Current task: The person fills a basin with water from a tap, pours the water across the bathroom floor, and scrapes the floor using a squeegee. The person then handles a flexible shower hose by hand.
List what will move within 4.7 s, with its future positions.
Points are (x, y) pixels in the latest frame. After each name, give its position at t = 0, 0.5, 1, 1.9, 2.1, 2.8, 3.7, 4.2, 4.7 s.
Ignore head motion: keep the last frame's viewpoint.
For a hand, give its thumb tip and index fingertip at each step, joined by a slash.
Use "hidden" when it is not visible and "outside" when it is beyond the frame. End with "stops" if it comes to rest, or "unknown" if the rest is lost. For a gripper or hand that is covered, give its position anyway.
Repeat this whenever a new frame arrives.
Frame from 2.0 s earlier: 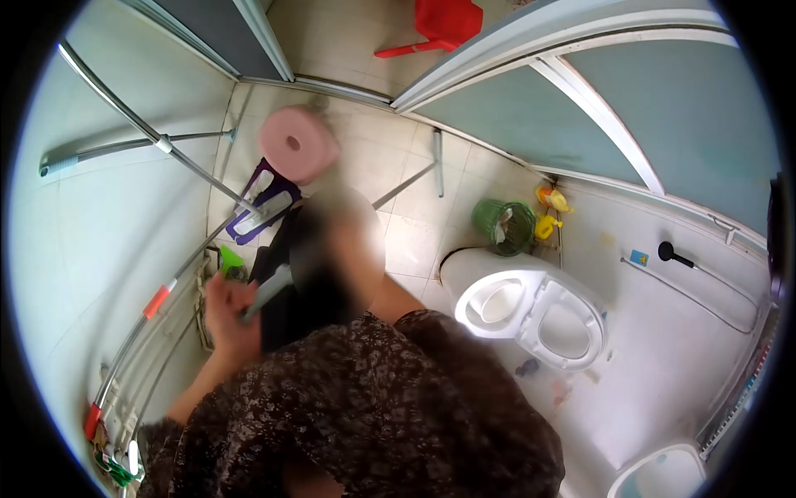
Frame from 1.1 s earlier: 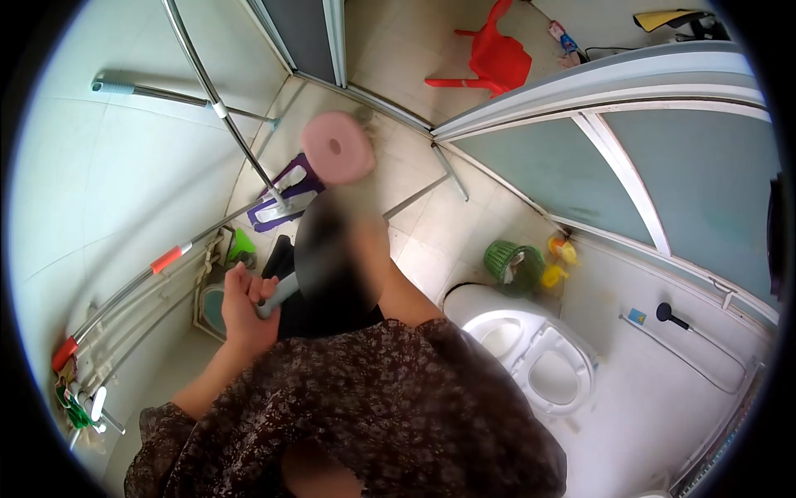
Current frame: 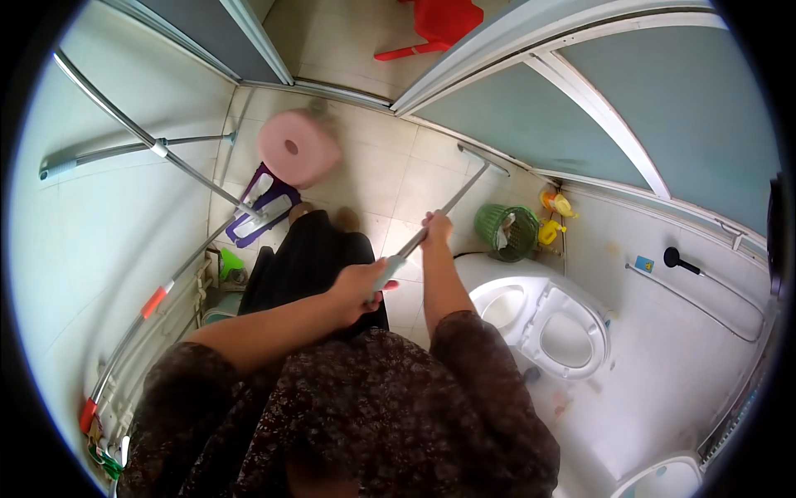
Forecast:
long-handled floor squeegee: (449, 207) (415, 191) (301, 176) (485, 197) (408, 192) (467, 191) (466, 199) (378, 199) (464, 205)
left hand: (380, 259)/(387, 274) (331, 252)/(340, 265) (181, 286)/(177, 270) (444, 228)/(436, 225) (329, 242)/(323, 232) (419, 223)/(411, 222) (418, 238)/(410, 234) (268, 293)/(265, 274) (416, 246)/(405, 245)
right hand: (436, 211)/(434, 212) (400, 198)/(398, 202) (260, 201)/(265, 199) (462, 199)/(472, 202) (370, 200)/(403, 203) (443, 198)/(460, 201) (440, 209)/(461, 211) (315, 236)/(354, 228) (439, 213)/(462, 214)

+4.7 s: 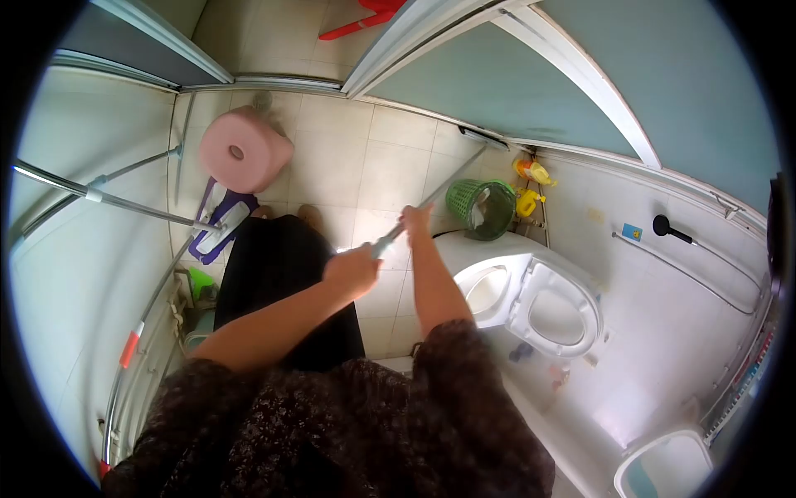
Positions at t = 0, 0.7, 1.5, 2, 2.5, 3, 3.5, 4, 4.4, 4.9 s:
long-handled floor squeegee: (430, 199) (236, 202) (250, 234) (319, 284) (425, 343) (453, 358) (448, 359) (454, 360) (472, 317) (499, 230)
left hand: (377, 263)/(365, 261) (142, 385)/(145, 375) (154, 491)/(150, 449) outside outside (538, 478)/(530, 475) (531, 465)/(529, 463) (520, 467)/(517, 465) (589, 443)/(582, 440) (687, 342)/(676, 347)
right hand: (403, 209)/(430, 205) (164, 291)/(201, 262) (238, 270)/(236, 271) (339, 330)/(330, 320) (323, 408)/(317, 405) (281, 409)/(276, 406) (215, 367)/(211, 361) (227, 376)/(222, 369) (297, 405)/(293, 400) (407, 369)/(401, 364)

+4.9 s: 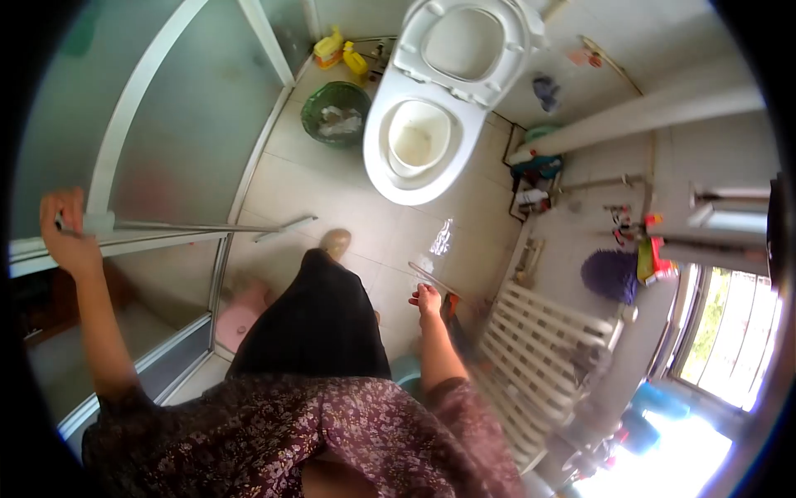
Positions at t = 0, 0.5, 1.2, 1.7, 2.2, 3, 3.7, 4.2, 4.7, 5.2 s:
long-handled floor squeegee: (187, 228) (189, 219) (187, 187) (193, 142) (211, 136) (211, 136) hidden hidden hidden hidden
white plastic basin: (419, 136) (419, 136) (424, 139) (429, 194) (456, 261) (481, 407) outside outside stops
left hand: (53, 200)/(60, 215) (38, 193)/(44, 183) (56, 113)/(57, 120) (76, 73)/(78, 86) (168, 80)/(166, 86) (442, 421)/(454, 397) outside/(438, 494) outside outside outside
right hand: (421, 284)/(418, 285) (408, 162)/(405, 175) (417, 179)/(414, 179) (424, 253)/(420, 251) (437, 319)/(433, 316) (435, 429)/(426, 424) outside outside stops

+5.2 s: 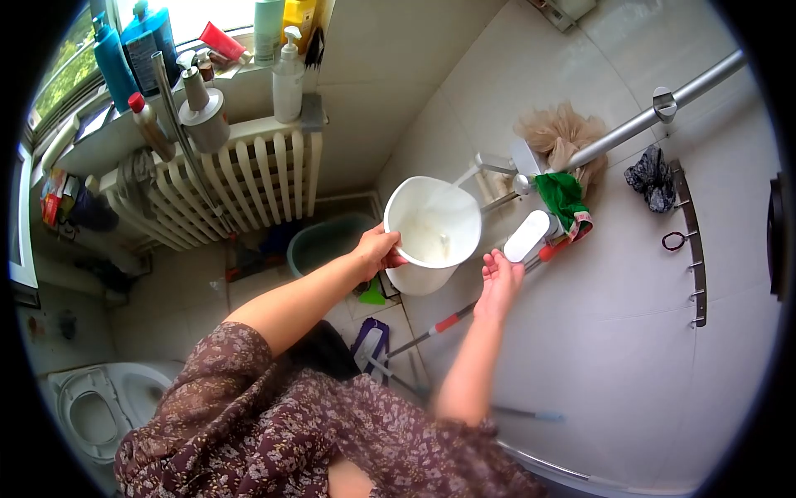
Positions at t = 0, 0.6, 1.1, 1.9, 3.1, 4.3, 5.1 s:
white plastic basin: (430, 228) (432, 223) (422, 223) (425, 226) (412, 233) (406, 227) (265, 294)
left hand: (398, 243)/(404, 231) (402, 240)/(408, 225) (400, 237)/(400, 219) (400, 242)/(402, 223) (391, 244)/(391, 228) (390, 243)/(385, 223) (254, 331)/(242, 310)
right hand: (500, 256)/(503, 253) (503, 254)/(506, 250) (509, 249)/(506, 250) (518, 246)/(513, 245) (521, 245)/(512, 246) (523, 253)/(517, 255) (305, 325)/(305, 328)

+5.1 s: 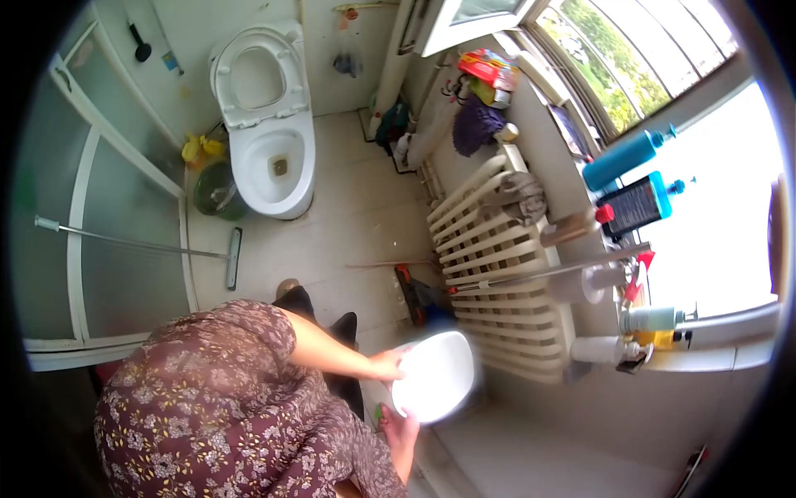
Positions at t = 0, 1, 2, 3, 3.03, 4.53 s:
white plastic basin: (434, 376) (308, 250) (192, 226) (212, 208) (204, 209) (262, 235)
left hand: (404, 376)/(418, 354) (230, 351)/(232, 355) (268, 410)/(275, 411) (329, 404)/(334, 405) (332, 404)/(337, 406) (322, 407)/(327, 409)
right hand: (404, 409)/(397, 402) (321, 279)/(328, 273) (197, 214)/(202, 217) (210, 193)/(214, 192) (204, 194)/(208, 192) (281, 228)/(286, 221)

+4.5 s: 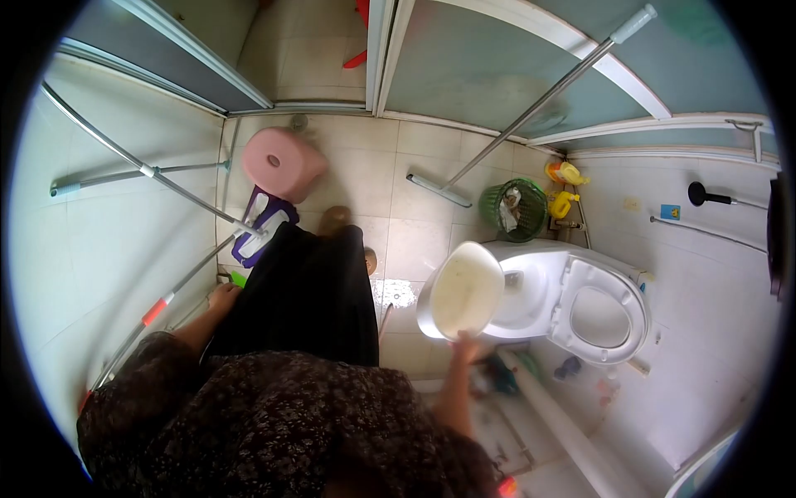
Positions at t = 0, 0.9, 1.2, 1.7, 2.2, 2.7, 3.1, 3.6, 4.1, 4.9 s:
white plastic basin: (463, 293) (411, 292) (410, 327) (496, 396) (449, 398) (452, 385) (479, 395) (419, 387) (452, 383) (519, 338)
left hand: (239, 292)/(237, 290) (304, 282)/(299, 284) (294, 275)/(288, 271) (298, 294)/(295, 290) (299, 299)/(311, 294) (313, 319)/(317, 308) (316, 319)/(319, 309) (314, 314)/(317, 307) (310, 305)/(313, 298) (396, 210)/(401, 197)
right hand: (459, 332)/(464, 331) (391, 317)/(382, 316) (394, 342)/(390, 344) (480, 405)/(477, 405) (428, 411)/(424, 412) (444, 404)/(443, 401) (465, 411)/(464, 410) (417, 405)/(417, 407) (444, 400)/(442, 399) (498, 353)/(490, 353)

